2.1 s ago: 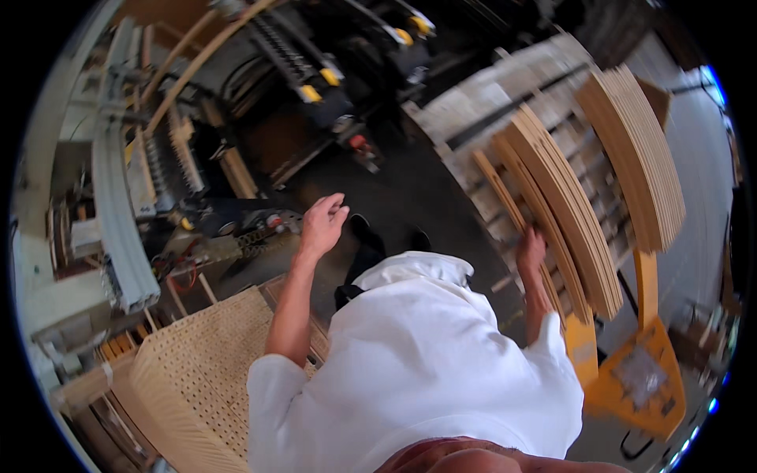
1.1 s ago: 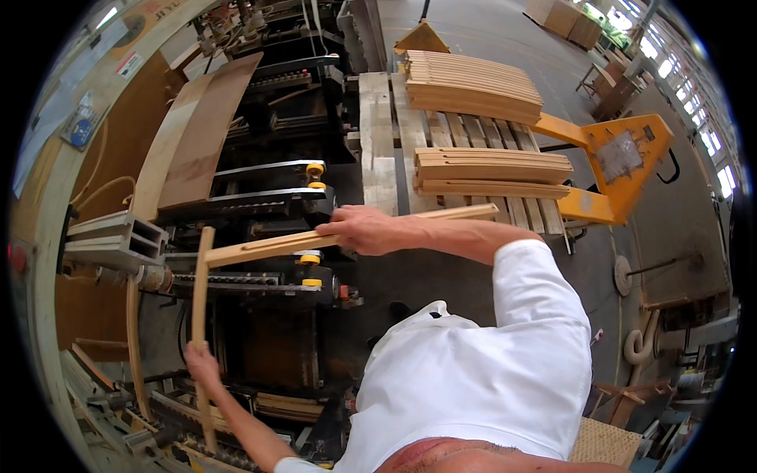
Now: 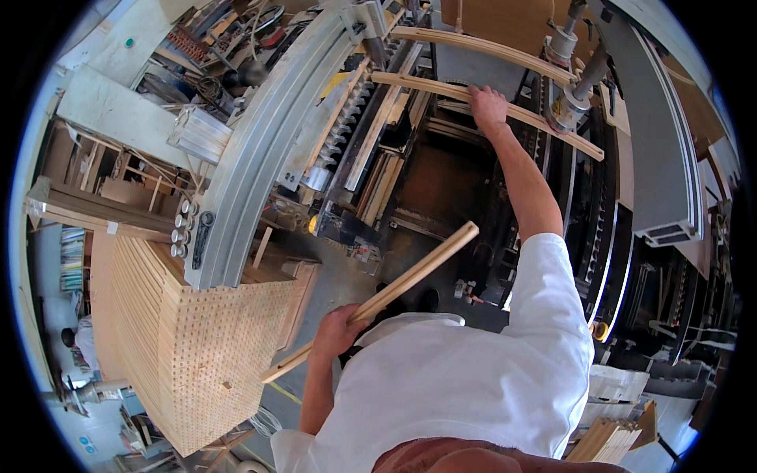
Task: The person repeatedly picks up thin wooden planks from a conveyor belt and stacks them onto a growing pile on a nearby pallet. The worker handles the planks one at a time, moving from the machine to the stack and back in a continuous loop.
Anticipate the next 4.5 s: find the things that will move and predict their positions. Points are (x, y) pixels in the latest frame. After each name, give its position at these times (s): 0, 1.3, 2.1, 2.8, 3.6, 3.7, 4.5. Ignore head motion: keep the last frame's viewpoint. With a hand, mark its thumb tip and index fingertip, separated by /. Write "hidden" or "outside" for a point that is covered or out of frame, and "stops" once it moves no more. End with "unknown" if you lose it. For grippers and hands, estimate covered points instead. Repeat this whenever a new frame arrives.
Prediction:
grooved wooden plank: (373, 306) (146, 417) (142, 373) hidden hidden hidden hidden
grooved wooden plank: (492, 103) (491, 104) (491, 104) (491, 104) (491, 104) (491, 104) (493, 84)
grooved wooden plank: hidden hidden hidden outside outside outside (489, 441)
left hand: (368, 324)/(363, 311) (156, 424)/(157, 418) (137, 352)/(141, 358) (279, 354)/(287, 349) (447, 318)/(450, 310) (446, 306)/(449, 298) (466, 94)/(468, 77)
right hand: (472, 99)/(471, 91) (414, 117)/(417, 103) (385, 299)/(388, 290) (460, 412)/(470, 408) (477, 469)/(484, 469) (476, 468)/(483, 469) (487, 420)/(494, 406)

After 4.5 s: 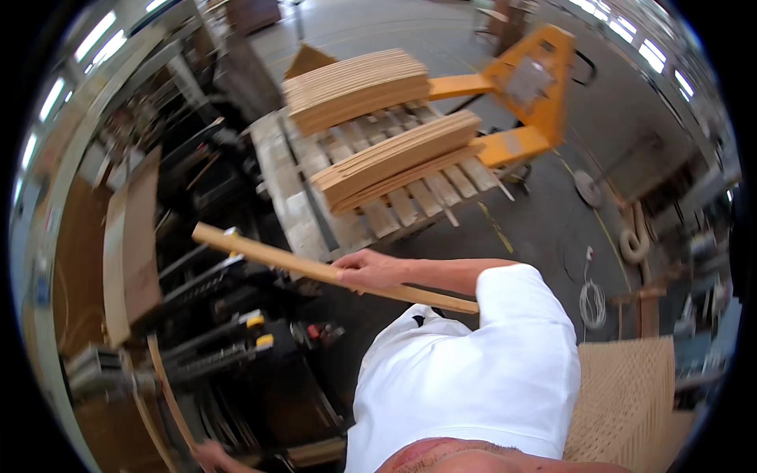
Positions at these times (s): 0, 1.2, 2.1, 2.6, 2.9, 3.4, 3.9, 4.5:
grooved wooden plank: (177, 414) (342, 413) (395, 419) (491, 463) (661, 423) (652, 433) hidden hidden
grooved wooden plank: (337, 276) (202, 411) (189, 418) (186, 418) stops
left hand: (198, 431)/(186, 434) (357, 411)/(345, 418) (409, 410)/(412, 419) (523, 429)/(526, 437) (655, 418)/(651, 415) (650, 440)/(654, 431) unknown
right hand: (347, 273)/(341, 273) (209, 426)/(203, 428) (198, 431)/(192, 432) (193, 437)/(179, 432) outside (393, 424)/(387, 427) (394, 384)/(387, 385) (408, 212)/(396, 205)

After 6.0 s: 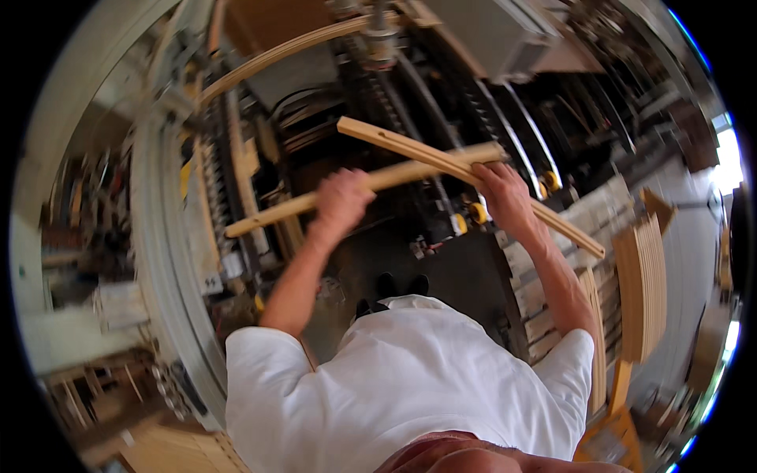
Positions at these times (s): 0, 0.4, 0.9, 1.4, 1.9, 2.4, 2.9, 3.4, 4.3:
grooved wooden plank: (361, 184) (365, 298) (367, 338) (356, 351) (302, 469) outside outside hidden hidden
grooved wooden plank: (479, 177) (332, 110) (312, 92) (312, 90) (307, 97) (296, 105) stops
left hand: (370, 194)/(363, 182) (387, 301)/(379, 288) (377, 345)/(365, 337) (366, 365)/(350, 362) outside outside outside outside (407, 286)/(402, 272)
right hand: (483, 187)/(474, 169) (322, 116)/(308, 112) (298, 101)/(298, 94) (298, 101)/(298, 93) (273, 104)/(275, 83) (287, 293)/(280, 283) (390, 311)/(390, 304) (467, 319)/(469, 308) (546, 347)/(552, 337)

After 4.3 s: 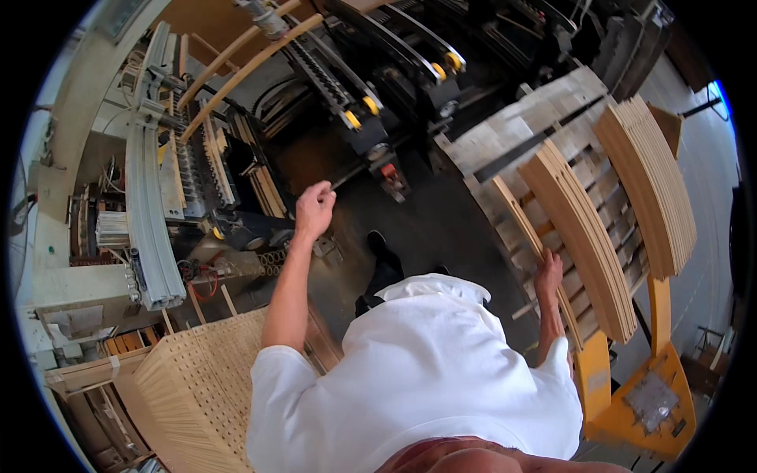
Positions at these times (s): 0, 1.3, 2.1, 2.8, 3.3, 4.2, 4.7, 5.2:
grooved wooden plank: (242, 71) (262, 194) (259, 244) outside outside hidden hidden hidden
grooved wooden plank: (544, 254) (275, 85) (256, 79) (237, 81) stops
left hand: (332, 194)/(328, 184) (297, 199)/(291, 186) (284, 268)/(271, 267) outside outside outside/(163, 472) (476, 274)/(475, 249) (566, 248)/(587, 226)
right hand: (542, 261)/(545, 247) (249, 94)/(237, 96) (234, 91)/(228, 91) (200, 120)/(198, 112) (282, 266)/(279, 262) (384, 283)/(383, 272) (552, 310)/(554, 305) (613, 324)/(601, 313)

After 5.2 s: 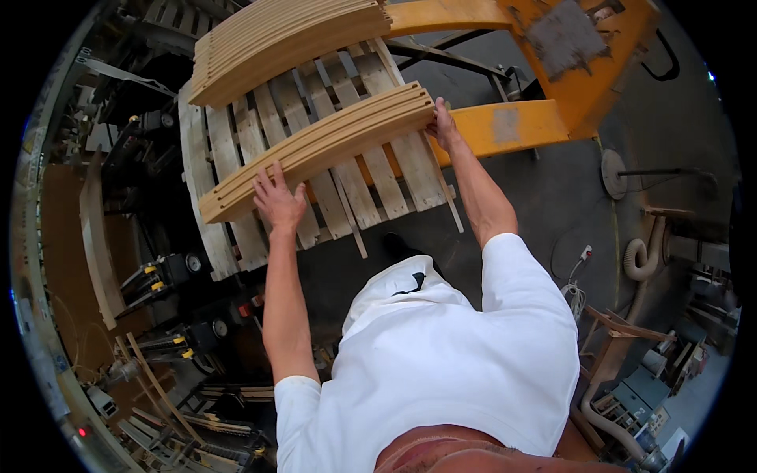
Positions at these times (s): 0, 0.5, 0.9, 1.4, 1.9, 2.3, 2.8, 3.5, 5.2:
grooved wooden plank: (160, 390) (160, 390) (160, 390) (160, 390) (160, 390) (163, 389) (178, 378) (257, 426) outside
grooved wooden plank: (319, 154) (322, 156) (322, 166) (302, 175) (287, 169) (205, 280) (156, 360) (161, 385) (163, 393)
bundle of wooden planks: (319, 149) (321, 150) (321, 153) (300, 159) stops
left hand: (300, 186)/(275, 162) (299, 191)/(280, 165) (299, 192)/(277, 166) (279, 209)/(253, 192) (222, 376)/(213, 379) (176, 396)/(168, 402) (186, 385)/(184, 389) (275, 427)/(276, 430) outside
right hand: (436, 98)/(422, 110) (441, 111)/(432, 122) (449, 122)/(438, 128) (342, 153)/(337, 138) (311, 167)/(295, 163) (231, 278)/(213, 276) (159, 346)/(154, 352) (162, 382)/(163, 386) (267, 457)/(264, 463)

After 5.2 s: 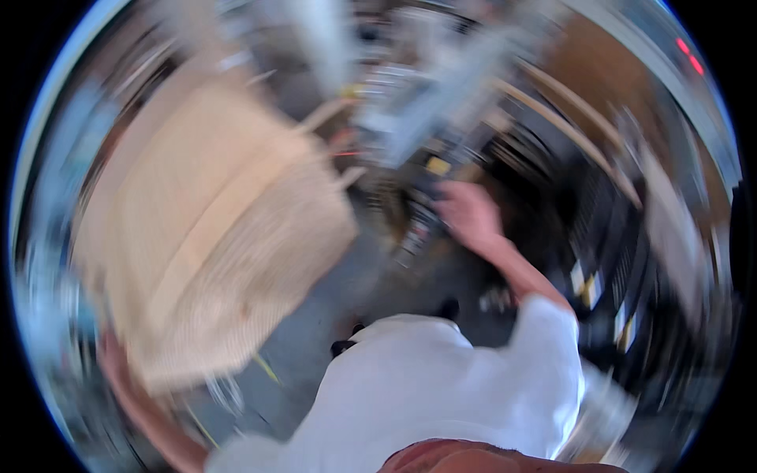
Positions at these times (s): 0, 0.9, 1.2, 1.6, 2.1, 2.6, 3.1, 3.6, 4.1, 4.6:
grooved wooden plank: (112, 331) (142, 228) hidden hidden hidden hidden hidden hidden hidden hidden
grooved wooden plank: (577, 135) (577, 135) (577, 135) (577, 135) (577, 135) (577, 135) (577, 135) (640, 205) (569, 277) (517, 310)
grooved wooden plank: hidden hidden hidden hidden outside outside outside (608, 366) (624, 248) (625, 215)
left hand: (106, 291)/(109, 295) (139, 204)/(134, 213) (145, 180)/(142, 184) (136, 150)/(127, 152) (433, 313)/(444, 302) (501, 362)/(508, 357) (596, 233)/(603, 221) (606, 222)/(613, 215) (538, 301)/(548, 294) (495, 315)/(501, 303)
right hand: (479, 211)/(483, 193) (390, 320)/(396, 310) (391, 341)/(400, 335) (399, 358)/(408, 352) (467, 469)/(480, 470) outside outside (584, 396)/(598, 387) (614, 250)/(615, 236) (617, 212)/(619, 209)

